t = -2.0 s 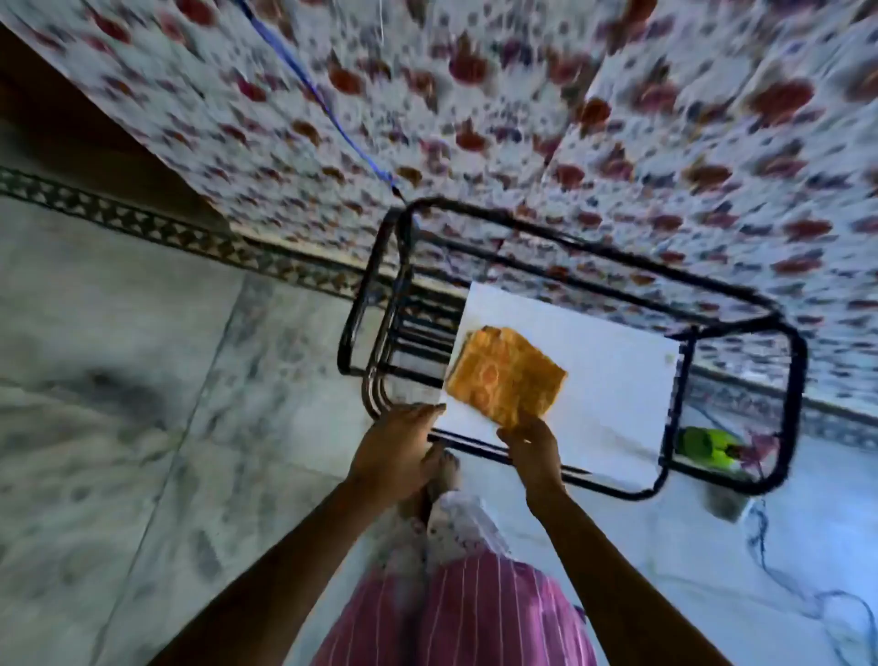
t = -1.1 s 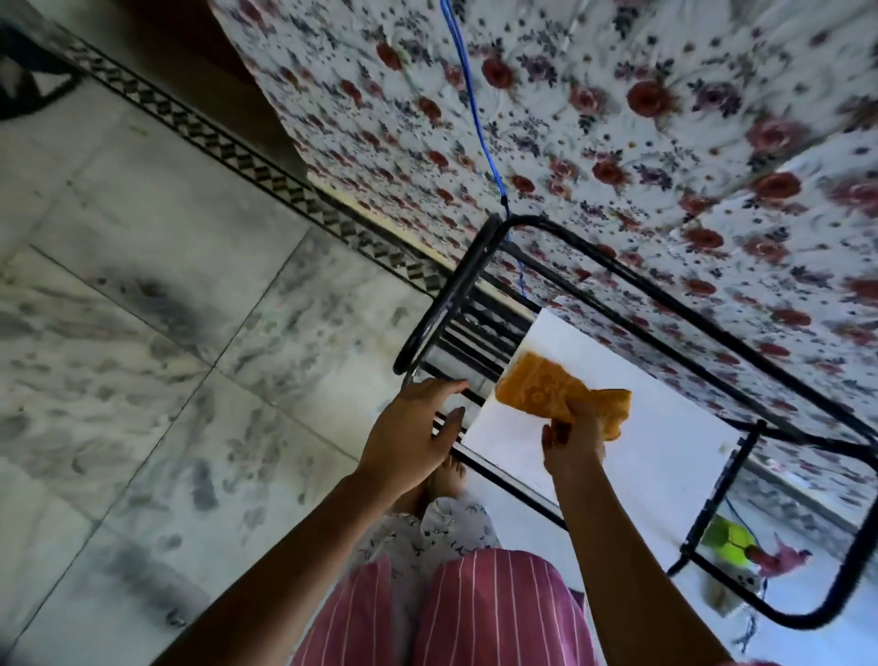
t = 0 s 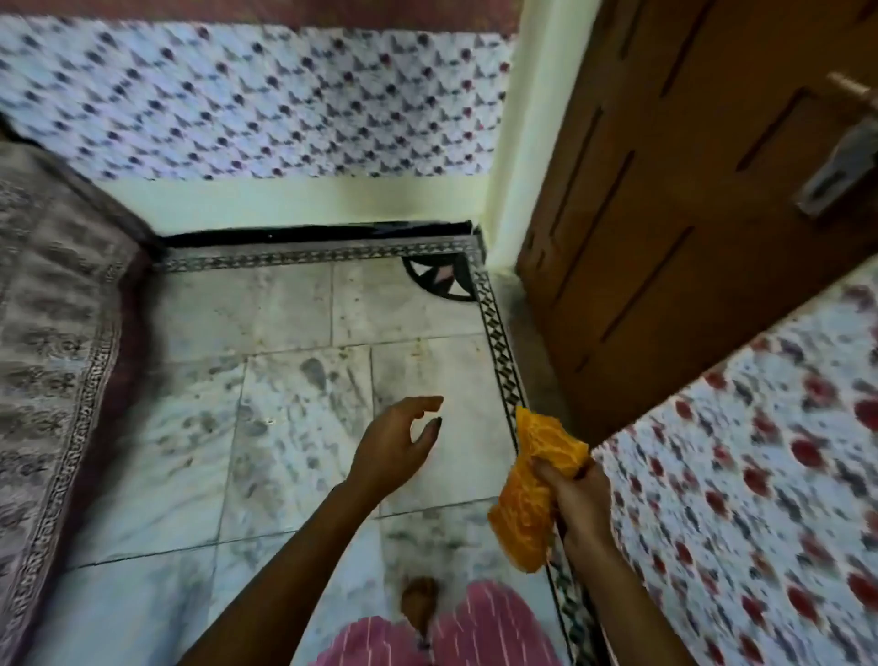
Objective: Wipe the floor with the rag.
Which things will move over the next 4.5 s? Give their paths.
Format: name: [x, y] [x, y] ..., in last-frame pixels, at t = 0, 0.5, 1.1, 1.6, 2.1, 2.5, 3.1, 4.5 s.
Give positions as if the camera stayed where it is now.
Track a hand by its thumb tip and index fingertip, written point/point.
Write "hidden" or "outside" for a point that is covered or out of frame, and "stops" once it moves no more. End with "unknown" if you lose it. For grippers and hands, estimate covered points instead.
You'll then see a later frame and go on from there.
orange rag: [535, 483] [470, 326] [423, 403] [420, 410] [440, 397] [451, 389] [441, 384] [443, 342]
left hand: [438, 417]/[440, 397] [393, 320]/[390, 311] [394, 423]/[389, 417] [397, 409]/[394, 402] [399, 428]/[399, 426] [401, 424]/[401, 419] [417, 406]/[415, 400] [400, 397]/[390, 396]
right hand: [521, 458]/[539, 447] [466, 344]/[473, 323] [424, 421]/[433, 405] [418, 428]/[414, 414] [433, 409]/[435, 392] [444, 398]/[448, 385] [439, 400]/[440, 383] [430, 349]/[437, 333]

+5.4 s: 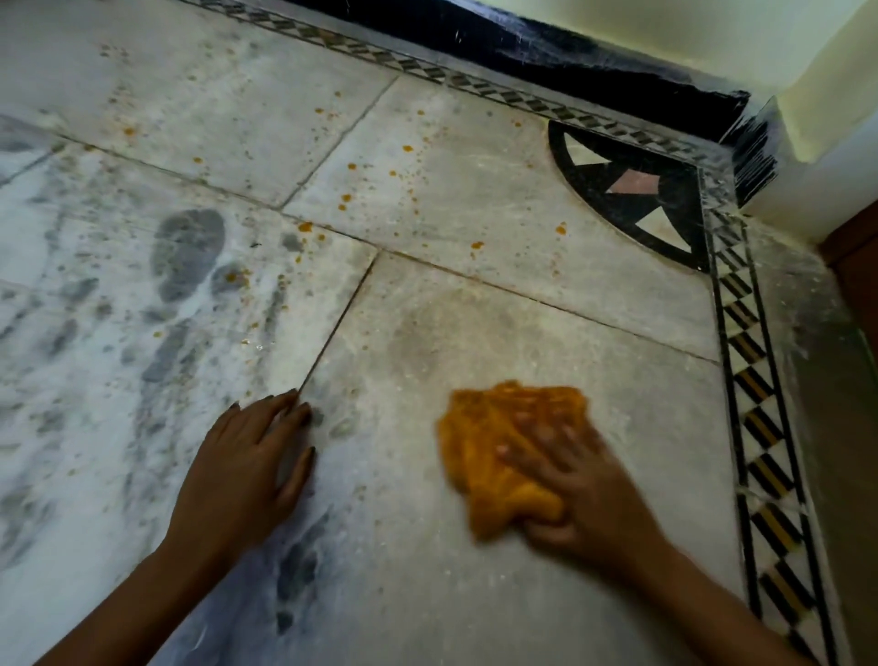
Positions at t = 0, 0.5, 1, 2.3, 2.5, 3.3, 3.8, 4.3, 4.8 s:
orange rag: [510, 450] [340, 481] [280, 436] [15, 564] outside [336, 418] [256, 499] [209, 383] [339, 293]
left hand: [311, 445]/[301, 415] [251, 521]/[247, 482] [114, 618]/[133, 564] outside outside outside [53, 486]/[71, 445] [132, 438]/[134, 404] [199, 411]/[201, 386]
right hand: [511, 516]/[495, 434] [309, 571]/[315, 476] [228, 517]/[265, 439] outside/[21, 561] outside [321, 474]/[357, 401] [278, 569]/[270, 495] [196, 458]/[214, 389] [297, 331]/[311, 274]

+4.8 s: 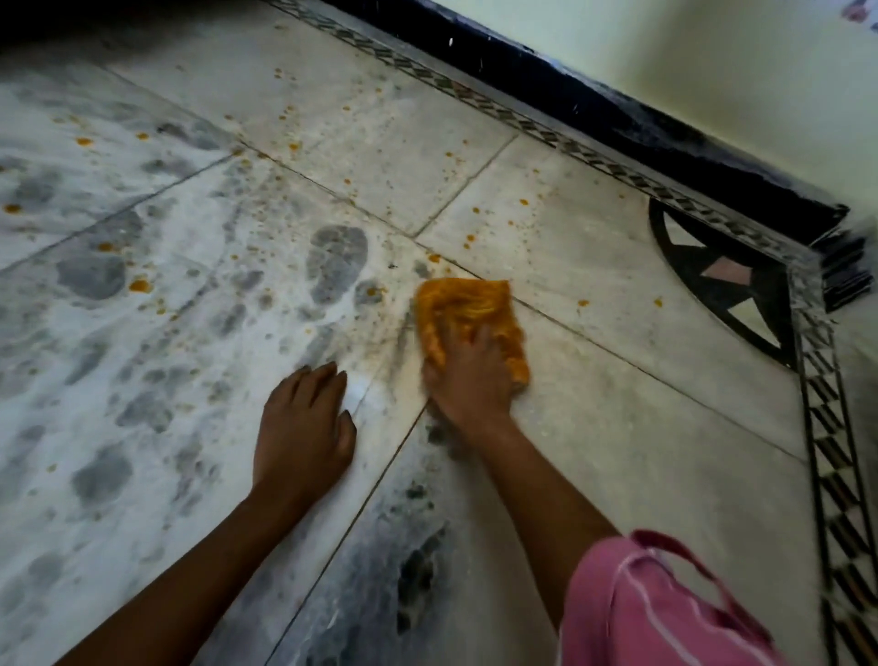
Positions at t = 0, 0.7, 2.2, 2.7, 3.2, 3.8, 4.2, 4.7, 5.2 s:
orange rag: [469, 327] [430, 385] [492, 345] [348, 496] [77, 502] [83, 419] [243, 458] outside outside
left hand: [344, 410]/[335, 386] [343, 411]/[330, 384] [258, 455]/[244, 418] [181, 532]/[174, 488] outside/[9, 615] outside outside outside outside
right hand: [426, 353]/[446, 305] [420, 441]/[424, 389] [467, 381]/[490, 350] [353, 573]/[345, 501] [24, 594]/[102, 523] [26, 481]/[106, 439] [227, 527]/[262, 486] outside outside

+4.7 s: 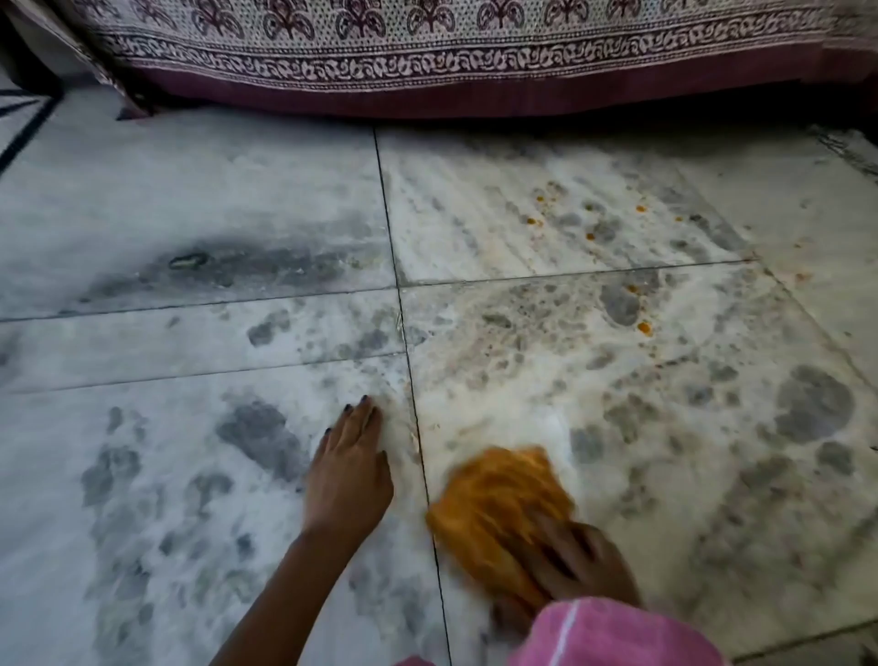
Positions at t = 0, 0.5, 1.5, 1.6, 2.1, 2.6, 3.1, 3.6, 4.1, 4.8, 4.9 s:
orange rag: [501, 519] [503, 433] [584, 490] [613, 454] [633, 259] [616, 296] [708, 379] [693, 402] [740, 382] [748, 341] [686, 336]
left hand: [380, 443]/[374, 394] [415, 433]/[416, 388] [582, 420]/[589, 405] [613, 425]/[643, 360] [664, 180]/[659, 216] [647, 229]/[647, 209] [575, 339]/[580, 317] [549, 380]/[564, 349] [566, 383]/[551, 369] [628, 391]/[620, 347] [652, 368]/[613, 334]
right hand: [496, 594]/[501, 536] [488, 492]/[502, 459] [576, 449]/[592, 417] [626, 422]/[652, 388] [588, 360]/[594, 286] [638, 296]/[635, 257] [709, 359]/[702, 340] [663, 418]/[670, 378] [717, 384]/[738, 355] [713, 335]/[741, 312] [660, 338]/[683, 312]

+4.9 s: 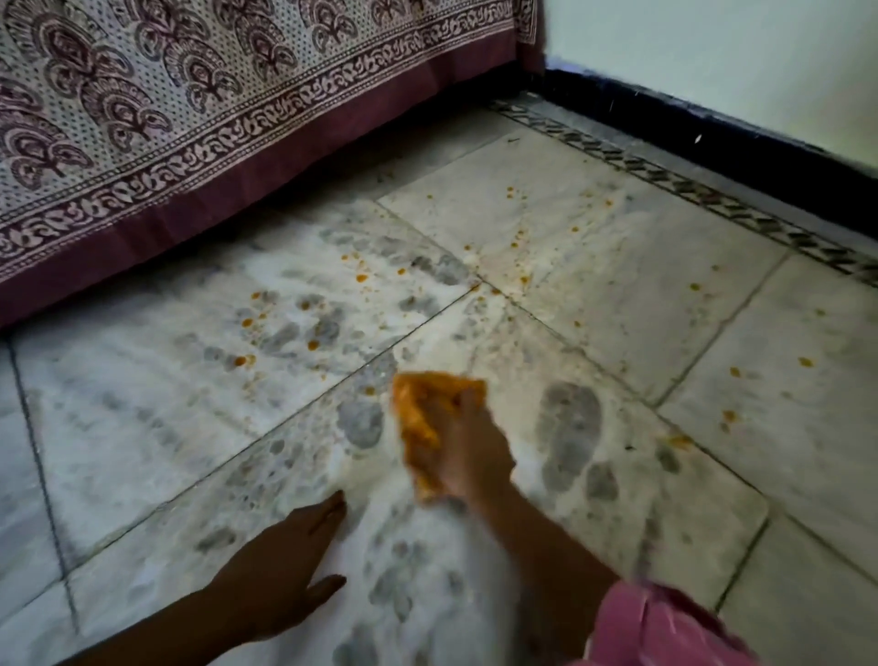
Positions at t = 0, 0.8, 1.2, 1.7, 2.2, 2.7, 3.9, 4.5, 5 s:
orange rag: [436, 423] [642, 534] [486, 457] [452, 411] [517, 353] [511, 311] [428, 331] [429, 383] [345, 422]
left hand: [350, 583]/[351, 483] [400, 506]/[395, 478] [387, 509]/[386, 480] [358, 507]/[358, 487] [343, 479]/[346, 460] [322, 474]/[327, 451] [270, 538]/[278, 504] [245, 629]/[248, 572] [186, 477]/[188, 452]
right hand: [410, 444]/[425, 395] [621, 559]/[630, 500] [458, 506]/[468, 444] [427, 449]/[442, 394] [474, 358]/[498, 316] [492, 318]/[506, 293] [403, 354]/[412, 322] [408, 413]/[418, 369] [295, 452]/[325, 377]

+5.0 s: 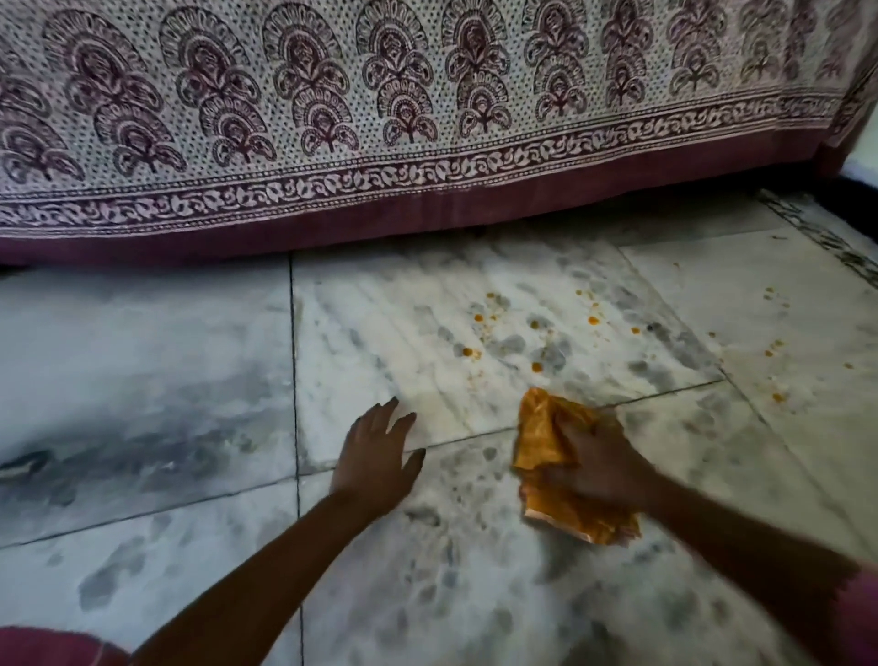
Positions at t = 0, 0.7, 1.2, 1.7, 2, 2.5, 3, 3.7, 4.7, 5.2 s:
orange rag: [569, 464] [497, 400] [496, 380] [518, 377] [429, 468] [406, 370] [464, 303] [401, 304] [585, 323] [649, 364]
left hand: [427, 446]/[410, 416] [391, 409]/[395, 388] [368, 402]/[373, 385] [353, 388]/[355, 376] [350, 373]/[352, 364] [352, 365]/[353, 350] [350, 356]/[348, 334] [341, 336]/[334, 320] [439, 374]/[437, 354] [439, 380]/[434, 362]
right hand: [522, 472]/[550, 407] [471, 407]/[500, 377] [464, 393]/[493, 363] [487, 371]/[507, 349] [416, 489]/[425, 422] [378, 408]/[413, 370] [425, 315]/[453, 299] [382, 340]/[397, 313] [548, 328]/[573, 313] [603, 359]/[638, 340]

